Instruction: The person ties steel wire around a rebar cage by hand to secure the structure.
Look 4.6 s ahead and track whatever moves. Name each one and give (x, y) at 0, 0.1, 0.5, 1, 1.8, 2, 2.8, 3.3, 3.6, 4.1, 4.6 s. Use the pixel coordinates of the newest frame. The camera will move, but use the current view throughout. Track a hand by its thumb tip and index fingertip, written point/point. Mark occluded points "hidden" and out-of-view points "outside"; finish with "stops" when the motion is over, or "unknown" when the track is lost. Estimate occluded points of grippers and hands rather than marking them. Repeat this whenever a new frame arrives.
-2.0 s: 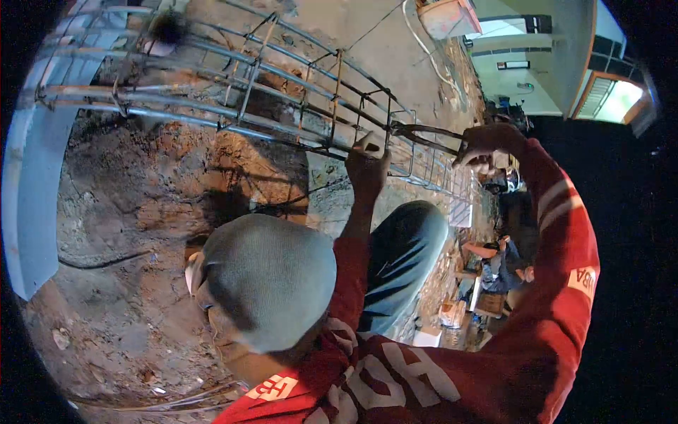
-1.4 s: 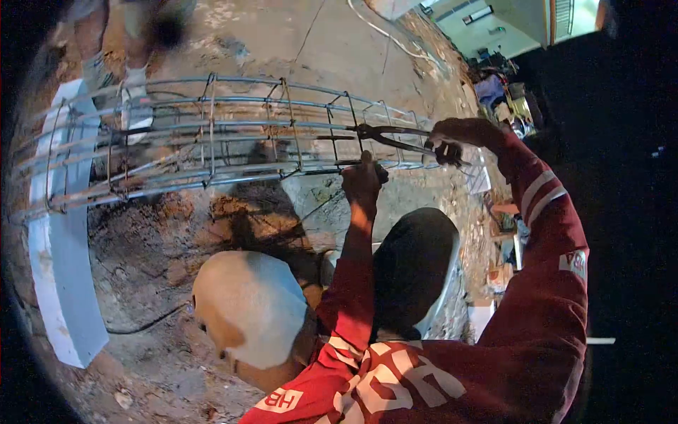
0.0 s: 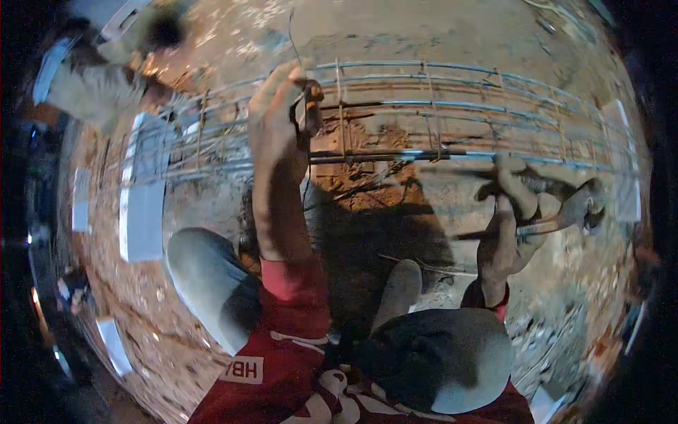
steel tie-wire pincers: (551, 217) (520, 163) (402, 122) (425, 132) (402, 159) (396, 165) stops
thin steel tie wire: (305, 106) (299, 124) (282, 53) (338, 69) (371, 163) (384, 166) (342, 167) (345, 157) (343, 159) (344, 160) (343, 165)
left hand: (297, 70)/(312, 72) (284, 64)/(298, 62) (267, 13)/(280, 8) (329, 58)/(332, 63) (359, 136)/(357, 142) (364, 150)/(359, 150) (318, 141)/(313, 131) (335, 141)/(335, 139) (338, 153)/(327, 146) (332, 147)/(320, 153) (339, 174)/(343, 168)
right hand: (495, 196)/(489, 174) (475, 157)/(468, 133) (403, 131)/(391, 114) (411, 147)/(424, 114) (399, 177)/(388, 179) (411, 190)/(410, 198) (358, 197)/(353, 193) (351, 172)/(347, 169) (349, 170)/(343, 167) (348, 170)/(343, 168) (350, 177)/(342, 176)

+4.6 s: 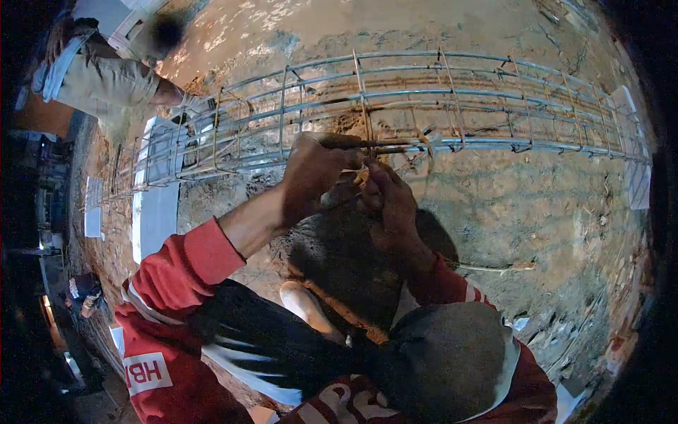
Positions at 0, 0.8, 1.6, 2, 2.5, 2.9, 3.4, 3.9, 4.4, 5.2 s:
steel tie-wire pincers: (428, 154) (428, 154) (428, 154) (428, 154) (428, 154) (428, 154) (428, 154) (427, 154) (466, 131) (426, 210)
thin steel tie wire: (369, 155) (370, 137) (375, 146) (373, 156) (377, 159) (366, 165) stops
left hand: (367, 163)/(370, 157) (371, 151)/(364, 148) (371, 147)/(366, 148) (356, 153)/(358, 158) (369, 165)/(382, 165) (369, 160)/(383, 156) (363, 167)/(368, 173) (358, 160)/(372, 167) (373, 172)/(355, 167) (378, 169)/(357, 164)
right hand: (375, 168)/(367, 168) (372, 99)/(376, 91) (388, 154)/(390, 164) (393, 162)/(399, 158) (384, 190)/(391, 173) (357, 200)/(360, 185) (401, 171)/(406, 173) (436, 147)/(446, 147) (575, 119)/(546, 83) (416, 212)/(419, 185)

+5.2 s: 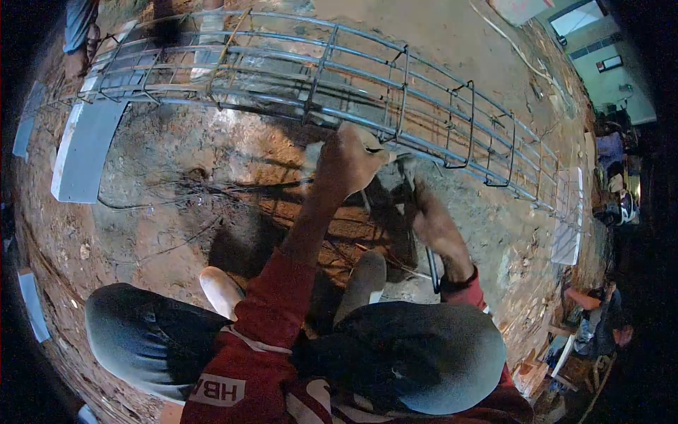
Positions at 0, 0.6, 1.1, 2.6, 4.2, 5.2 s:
steel tie-wire pincers: (417, 210) (415, 194) (385, 176) (403, 207) (402, 204) (397, 207)
left hand: (390, 159)/(366, 146) (389, 161)/(375, 157) (392, 120)/(371, 109) (404, 173)/(409, 166) (415, 176)/(427, 184) (417, 159)/(414, 178)
right hand: (408, 210)/(410, 186) (408, 190)/(406, 166) (367, 175)/(387, 173) (379, 243)/(396, 222) (374, 233)/(379, 232) (388, 240)/(370, 250)

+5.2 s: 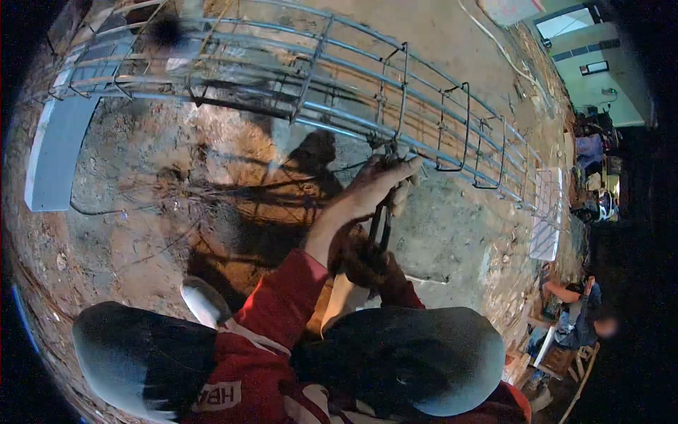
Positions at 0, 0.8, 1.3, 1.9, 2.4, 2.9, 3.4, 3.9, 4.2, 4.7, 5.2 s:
steel tie-wire pincers: (383, 210) (416, 225) (462, 242) (499, 255) (468, 194) (456, 183) stops
thin steel tie wire: (390, 151) hidden hidden (445, 226) (459, 199) (462, 205) (439, 180) (443, 170) (438, 167) (449, 172) (462, 168)
left hand: (415, 167)/(410, 185) (425, 183)/(440, 198) (453, 191)/(459, 198) (463, 181)/(460, 185) (470, 185)/(464, 182) (469, 199)/(460, 202) (459, 154)/(450, 143) (448, 155)/(430, 149) (442, 153)/(429, 138) (463, 171)/(447, 163) (452, 167)/(454, 153)
right hand: (376, 244)/(357, 254) (425, 247)/(426, 235) (453, 262)/(450, 244) (508, 252)/(511, 247) (476, 196)/(493, 188) (461, 216)/(452, 211) (440, 194)/(432, 188) (460, 180)/(449, 188) (450, 179)/(441, 184) (453, 179)/(443, 186) (483, 165)/(481, 167)

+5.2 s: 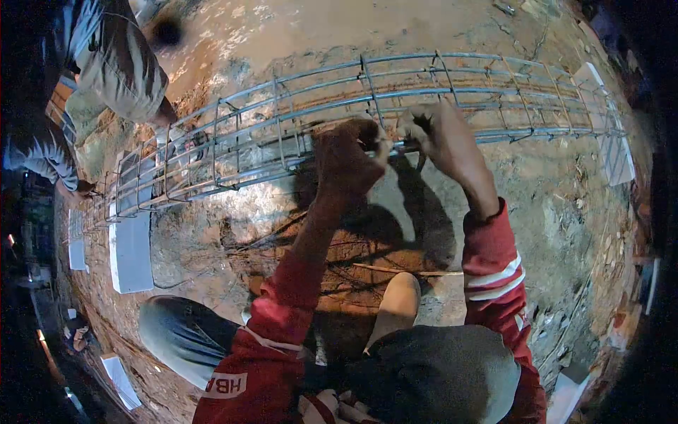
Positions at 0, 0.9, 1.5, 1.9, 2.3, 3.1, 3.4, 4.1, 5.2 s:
steel tie-wire pincers: (421, 160) (421, 160) (421, 160) (421, 160) (421, 160) (421, 160) (421, 160) (421, 160) (495, 210)
thin steel tie wire: (390, 143) (393, 153) (390, 170) (389, 160) (400, 147) (392, 151) stops
left hand: (376, 149)/(369, 135) (388, 149)/(375, 137) (377, 166)/(383, 149) (384, 165)/(376, 153) (391, 159)/(383, 151) (385, 157)/(382, 154) (381, 156)/(380, 150) (378, 167)/(364, 142) (389, 162)/(387, 144)
right hand: (409, 125)/(411, 128) (403, 154)/(394, 144) (396, 179)/(399, 175) (388, 158)/(396, 148) (405, 143)/(409, 144) (407, 156)/(403, 145) (397, 162)/(402, 150) (427, 163)/(438, 156) (517, 164)/(489, 151)

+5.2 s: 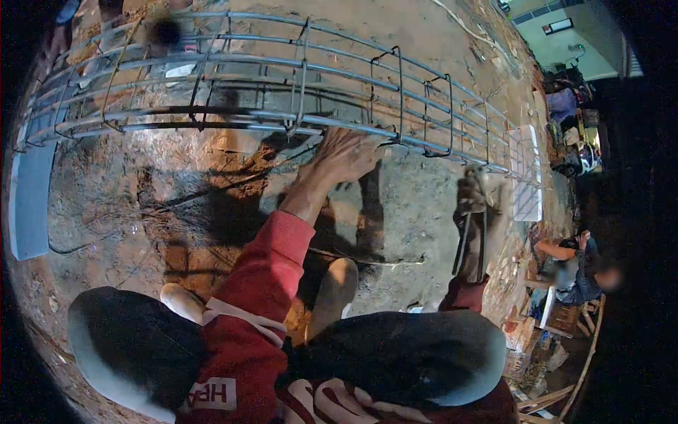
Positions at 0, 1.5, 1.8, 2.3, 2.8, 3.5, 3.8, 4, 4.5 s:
steel tie-wire pincers: (472, 217) (426, 170) (428, 191) (425, 169) (416, 171) (427, 168) stops
left hand: (388, 152)/(385, 135) (383, 151)/(383, 133) (377, 147)/(380, 133) (382, 142)/(381, 139) (378, 145)/(384, 133) (379, 141)/(381, 127) (374, 141)/(379, 127) (375, 142)/(381, 125) (380, 138)/(382, 125)
right hand: (499, 190)/(481, 175) (444, 191)/(445, 172) (435, 207)/(437, 198) (458, 191)/(452, 158) (449, 197)/(438, 173) (460, 193)/(454, 182) (461, 188)/(446, 171) (465, 185)/(448, 171) (458, 203)/(445, 165)

